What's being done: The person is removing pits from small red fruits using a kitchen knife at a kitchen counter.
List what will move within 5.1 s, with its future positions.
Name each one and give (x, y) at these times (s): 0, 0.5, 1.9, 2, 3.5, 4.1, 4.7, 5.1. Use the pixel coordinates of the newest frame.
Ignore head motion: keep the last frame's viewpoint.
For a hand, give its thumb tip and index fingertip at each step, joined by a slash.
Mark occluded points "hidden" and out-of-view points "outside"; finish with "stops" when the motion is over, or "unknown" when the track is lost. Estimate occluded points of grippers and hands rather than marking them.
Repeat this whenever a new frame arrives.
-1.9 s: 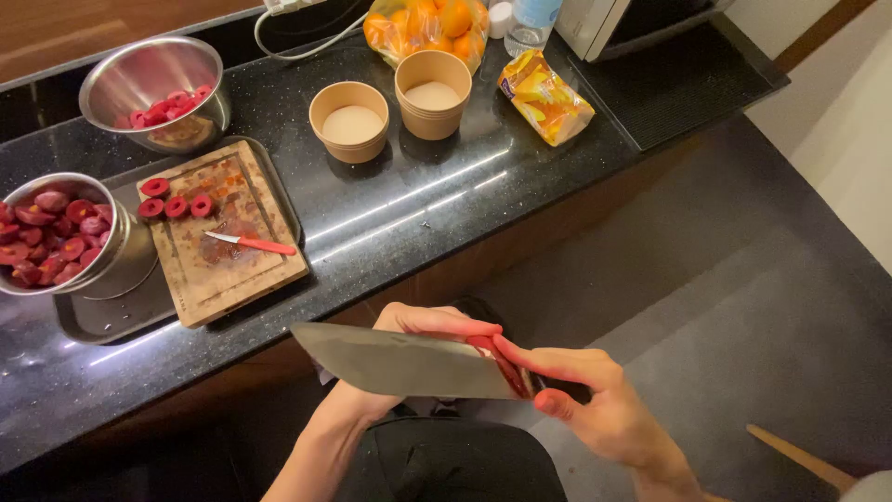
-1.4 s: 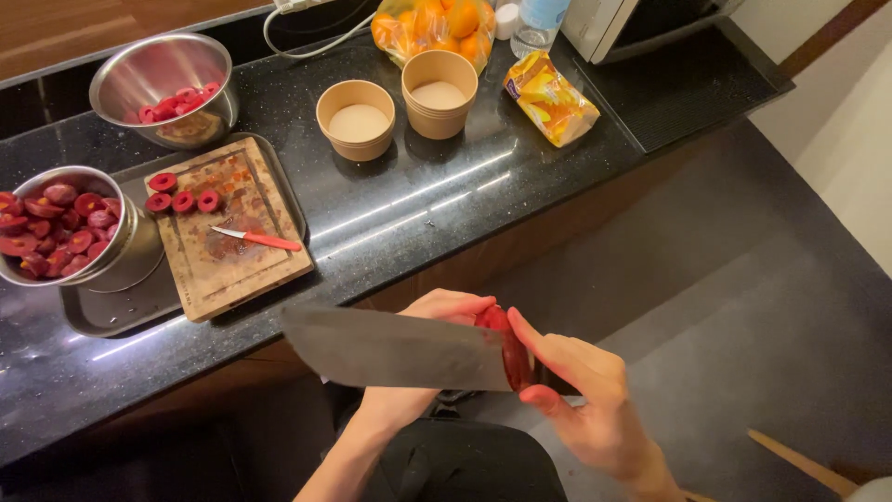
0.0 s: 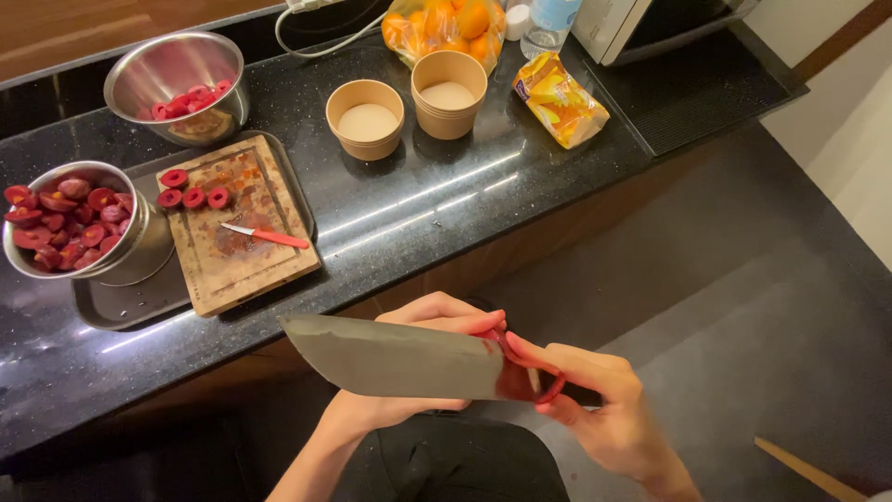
large black-handled kitchen knife: (446, 365) (442, 363) (432, 385) (428, 385) (432, 375) (444, 357) (434, 373) (435, 355)
left hand: (472, 400)/(492, 315) (494, 391)/(499, 299) (484, 370)/(500, 313) (482, 368)/(500, 317) (480, 355)/(493, 316) (487, 392)/(489, 307) (477, 352)/(497, 315) (496, 375)/(492, 305)
right hand: (532, 402)/(517, 337) (525, 401)/(520, 337) (531, 409)/(526, 346) (521, 413)/(523, 344) (516, 410)/(519, 335) (533, 408)/(519, 337) (521, 404)/(525, 357) (517, 393)/(520, 328)

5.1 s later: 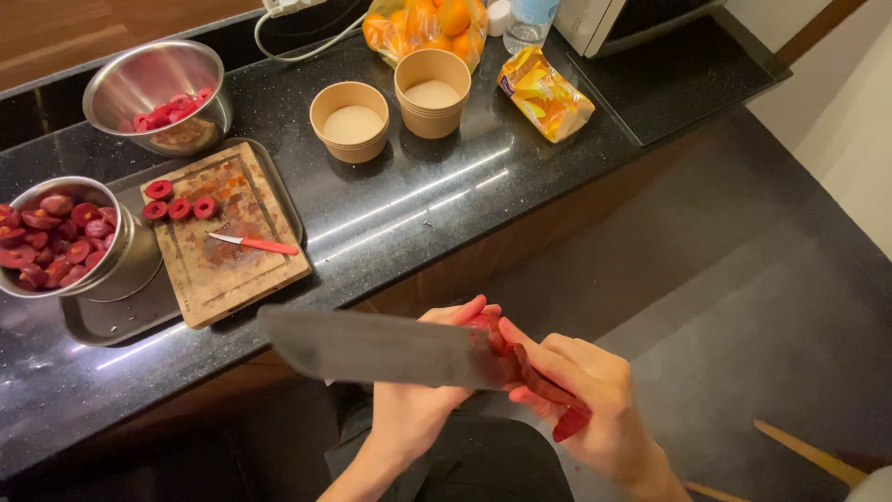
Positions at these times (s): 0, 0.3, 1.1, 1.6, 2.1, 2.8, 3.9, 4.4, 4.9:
large black-handled kitchen knife: (425, 354) (424, 355) (426, 385) (428, 377) (438, 362) (509, 318) (417, 323) (502, 290) (554, 291)
red plum half: (485, 329) (484, 331) (483, 334) (480, 336) (483, 333) (413, 309) (451, 313) (459, 325) (326, 273)
left hand: (487, 371)/(481, 301) (475, 376)/(473, 310) (472, 360)/(490, 313) (483, 376)/(485, 310) (474, 393)/(480, 312) (390, 312)/(413, 280) (438, 340)/(445, 311) (449, 334)/(460, 297) (310, 280)/(329, 254)
right hand: (509, 388)/(509, 323) (523, 392)/(509, 331) (515, 405)/(518, 322) (526, 407)/(511, 325) (534, 400)/(509, 329) (527, 316)/(502, 335) (481, 373)/(480, 322) (525, 345)/(511, 302) (541, 326)/(540, 313)

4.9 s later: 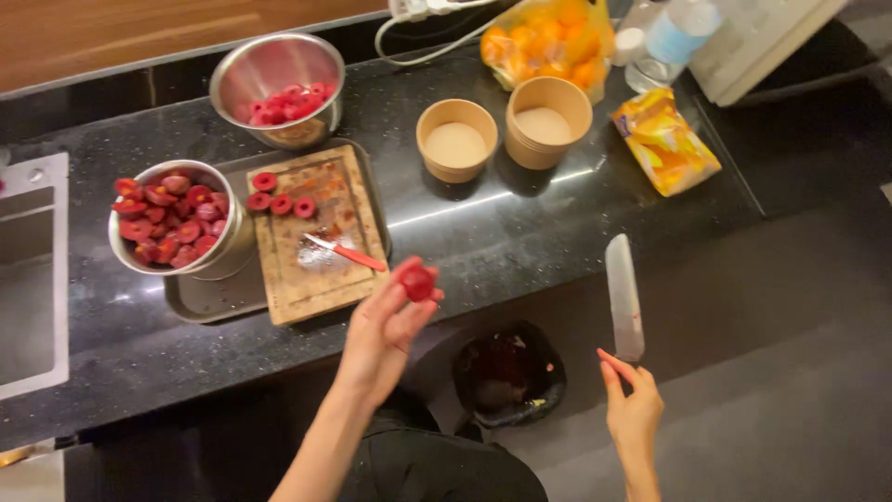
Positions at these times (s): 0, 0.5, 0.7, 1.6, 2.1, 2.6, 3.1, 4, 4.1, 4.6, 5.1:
large black-handled kitchen knife: (629, 332) (593, 217) (520, 173) (421, 204) (499, 333) (523, 427) (514, 399) (526, 407) (521, 410) (518, 434) (533, 411)
red plum half: (417, 283) (281, 101) (314, 98) hidden hidden hidden hidden hidden hidden hidden hidden
red plum half: (265, 181) (265, 181) (265, 181) (371, 181) (526, 321) (549, 398) (579, 393) (585, 406) (584, 392) (583, 407) (598, 413)
left hand: (403, 289)/(420, 263) (298, 97)/(283, 92) (328, 102)/(311, 94) (365, 179)/(380, 168) (516, 328)/(524, 308) (538, 405)/(552, 374) (576, 450)/(571, 357) (573, 466)/(587, 382) (581, 466)/(583, 362) (575, 455)/(580, 391) (591, 476)/(609, 392)
right hand: (607, 365)/(608, 351) (565, 264)/(604, 246) (498, 225)/(528, 206) (433, 252)/(444, 210) (545, 394)/(559, 337) (608, 499)/(591, 403) (590, 468)/(605, 398) (613, 479)/(605, 397) (605, 475)/(613, 397) (608, 488)/(618, 414) (625, 478)/(618, 402)

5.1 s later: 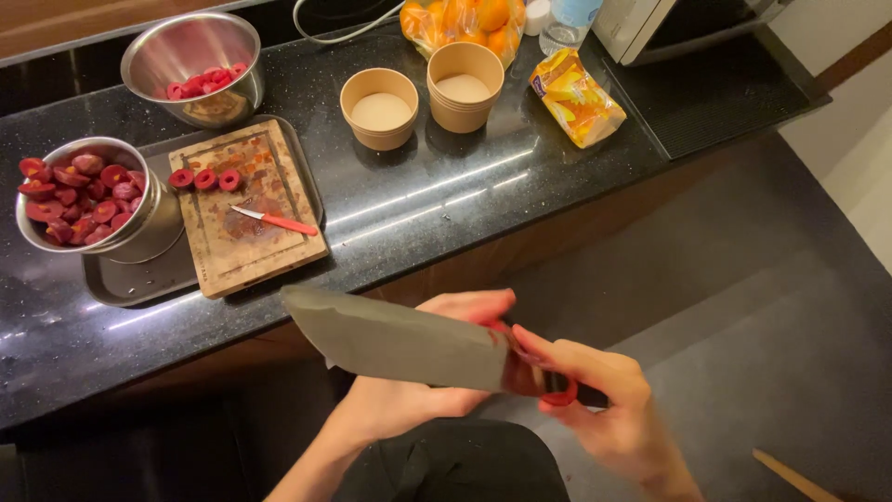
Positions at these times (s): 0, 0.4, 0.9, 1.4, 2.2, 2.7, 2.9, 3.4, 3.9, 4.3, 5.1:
large black-handled kitchen knife: (449, 351) (430, 371) (445, 368) (427, 361) (426, 361) (428, 346) (431, 348) (438, 339) (436, 354) (436, 339) (470, 317)
red plum half: (496, 335) (493, 329) (497, 334) (492, 324) (497, 320) (492, 310) (490, 315) (492, 320) (500, 322) (499, 312) (507, 334)
left hand: (491, 392)/(507, 316) (478, 356)/(489, 306) (475, 393)/(499, 323) (484, 363)/(490, 302) (474, 340)/(485, 283) (475, 329)/(486, 295) (475, 338)/(483, 297) (482, 371)/(489, 309) (481, 338)/(502, 300) (491, 352)/(493, 293) (489, 359)/(504, 328)
right hand: (538, 402)/(525, 331) (523, 403)/(524, 328) (544, 410)/(533, 342) (519, 397)/(522, 322) (527, 389)/(519, 337) (516, 382)/(517, 320) (521, 396)/(516, 326) (537, 398)/(524, 317) (528, 391)/(526, 328) (525, 383)/(528, 314) (551, 386)/(531, 324)

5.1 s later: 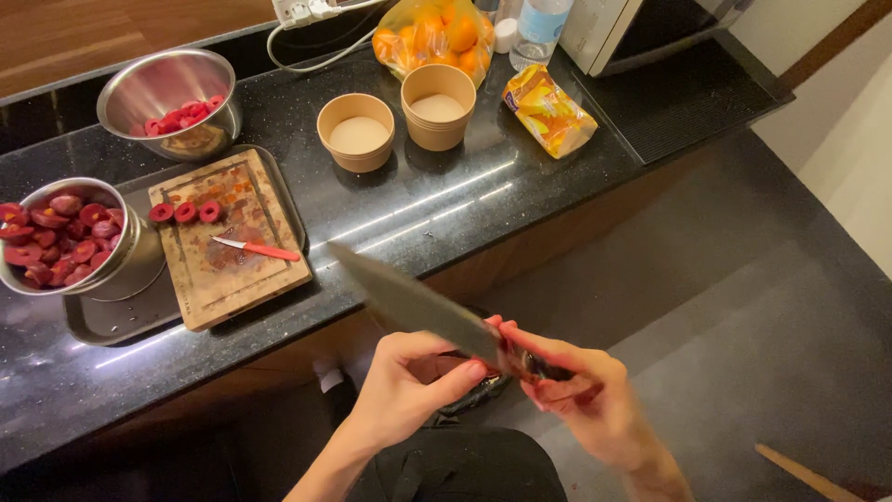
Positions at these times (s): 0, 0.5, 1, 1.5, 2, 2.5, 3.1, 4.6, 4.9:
large black-handled kitchen knife: (454, 326) (508, 331) (477, 305) (416, 329) (414, 330) (417, 319) (447, 319) (413, 323) (415, 328)
red plum half: (491, 342) (427, 308) (442, 312) (440, 313) (447, 318) (454, 320) (455, 338) (445, 306) (453, 316)
left hand: (474, 367)/(488, 335) (409, 305)/(433, 293) (432, 317)/(441, 292) (442, 338)/(436, 296) (442, 343)/(442, 301) (445, 347)/(445, 304) (450, 352)/(456, 305) (438, 325)/(439, 288) (441, 332)/(448, 299)
right hand: (537, 390)/(515, 330) (523, 325)/(512, 335) (500, 349)/(503, 303) (466, 372)/(469, 311) (471, 378)/(480, 306) (485, 381)/(485, 318) (502, 371)/(482, 323) (468, 368)/(467, 311) (480, 373)/(477, 314)

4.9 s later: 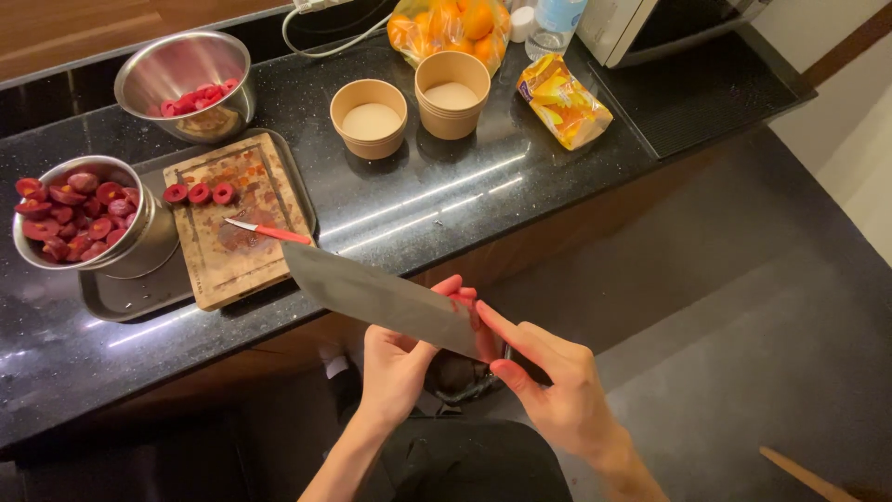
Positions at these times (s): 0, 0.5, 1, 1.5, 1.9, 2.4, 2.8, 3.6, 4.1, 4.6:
large black-handled kitchen knife: (424, 317) (434, 321) (543, 299) (487, 196) (398, 161) (375, 154) (274, 162) (427, 300) (420, 331) (420, 339)
red plum half: (461, 305) (469, 320) (417, 293) (237, 144) (206, 130) hidden hidden hidden hidden hidden
red plum half: (199, 194) (199, 194) (199, 194) (199, 194) (199, 194) (227, 188) (178, 79) (471, 269) (467, 307) (469, 307)
left hand: (449, 321)/(457, 289) (449, 335)/(465, 307) (401, 296)/(414, 273) (236, 147)/(240, 141) (223, 142)/(212, 131) (265, 207)/(267, 195) (277, 169)/(296, 153) (468, 330)/(467, 266) (458, 365)/(476, 288) (478, 362)/(471, 293)
right hand: (489, 363)/(487, 304) (505, 371)/(484, 315) (548, 351)/(532, 318) (490, 252)/(504, 214) (399, 206)/(413, 171) (369, 198)/(395, 165) (316, 203)/(317, 159) (498, 349)/(501, 277) (507, 376)/(497, 309) (497, 386)/(507, 314)

